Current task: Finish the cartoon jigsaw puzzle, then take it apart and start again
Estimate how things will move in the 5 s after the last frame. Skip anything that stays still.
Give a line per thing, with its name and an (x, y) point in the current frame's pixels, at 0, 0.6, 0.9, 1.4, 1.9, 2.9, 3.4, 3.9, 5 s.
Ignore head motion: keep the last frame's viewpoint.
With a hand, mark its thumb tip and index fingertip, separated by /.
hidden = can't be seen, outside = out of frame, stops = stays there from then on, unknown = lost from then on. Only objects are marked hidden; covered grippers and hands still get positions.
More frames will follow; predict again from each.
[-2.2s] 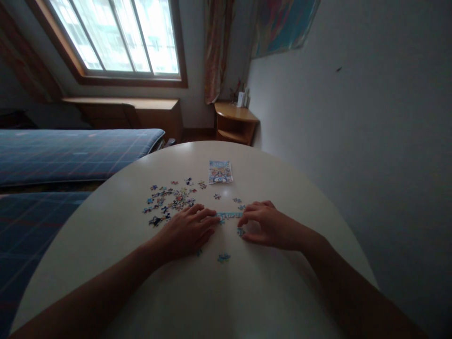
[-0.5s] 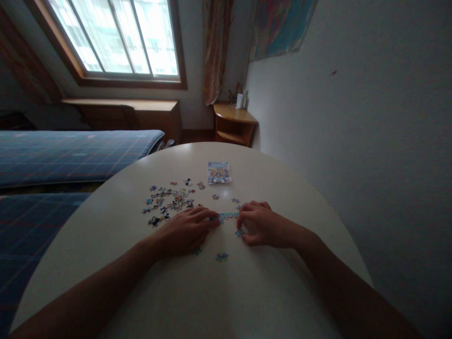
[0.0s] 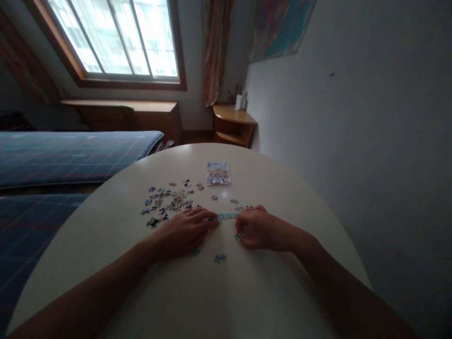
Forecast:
light blue jigsaw piece: (239, 235) (229, 219) (227, 221) (227, 222) (233, 237) stops
light blue jigsaw piece: (239, 209) hidden hidden hidden hidden (241, 211) (235, 213) (226, 219) (228, 220)
left hand: (204, 231)/(219, 226) (205, 232)/(220, 226) (207, 232)/(221, 226) (207, 232)/(221, 225) (207, 232)/(220, 226) (207, 231)/(220, 226) (206, 233)/(220, 226) (207, 232)/(220, 226) (216, 235)/(225, 222)
right hand: (244, 241)/(241, 236) (230, 223)/(226, 219) (225, 225)/(225, 220) (234, 223)/(231, 212) (236, 238)/(234, 232) (244, 212)/(242, 210) (237, 215)/(235, 215) (230, 221)/(226, 221) (235, 227)/(230, 225)

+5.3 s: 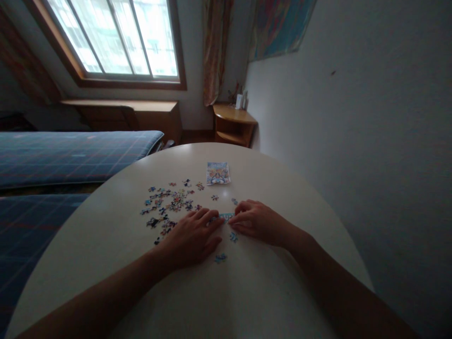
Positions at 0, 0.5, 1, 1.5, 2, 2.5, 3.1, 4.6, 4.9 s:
light blue jigsaw piece: (233, 237) (233, 237) (233, 235) (235, 234) (235, 237) (231, 228) (232, 224) (231, 222) (231, 221)
right hand: (233, 227)/(229, 226) (239, 241)/(237, 232) (236, 243)/(235, 233) (235, 243)/(234, 233) (240, 244)/(232, 231) (233, 232)/(233, 226) (237, 227)/(230, 225) (230, 226)/(230, 219) (230, 224)/(229, 219)

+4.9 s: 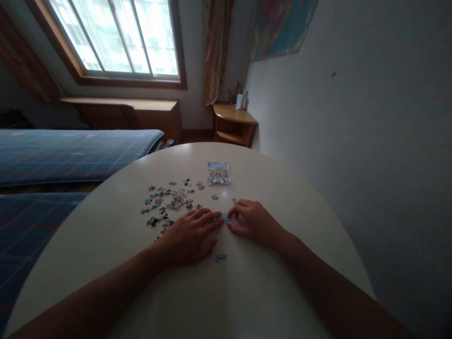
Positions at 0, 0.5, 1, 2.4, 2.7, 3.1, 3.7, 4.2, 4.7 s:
right hand: (229, 224)/(229, 219) (229, 223)/(227, 220) (236, 224)/(228, 220) (255, 216)/(245, 207) (251, 211)/(246, 209) (250, 208)/(245, 206) (241, 211)/(232, 200) stops

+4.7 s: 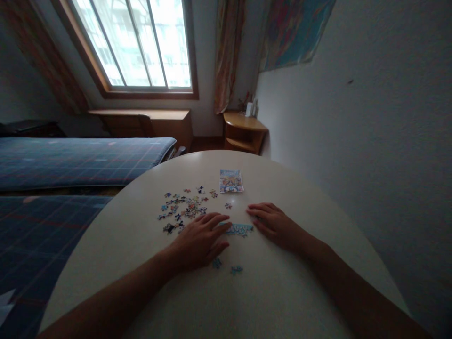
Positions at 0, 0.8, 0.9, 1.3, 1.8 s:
left hand: (226, 242)/(233, 226) (168, 197)/(174, 195) (166, 196)/(170, 194) (167, 194)/(168, 193) (164, 193)/(165, 190)

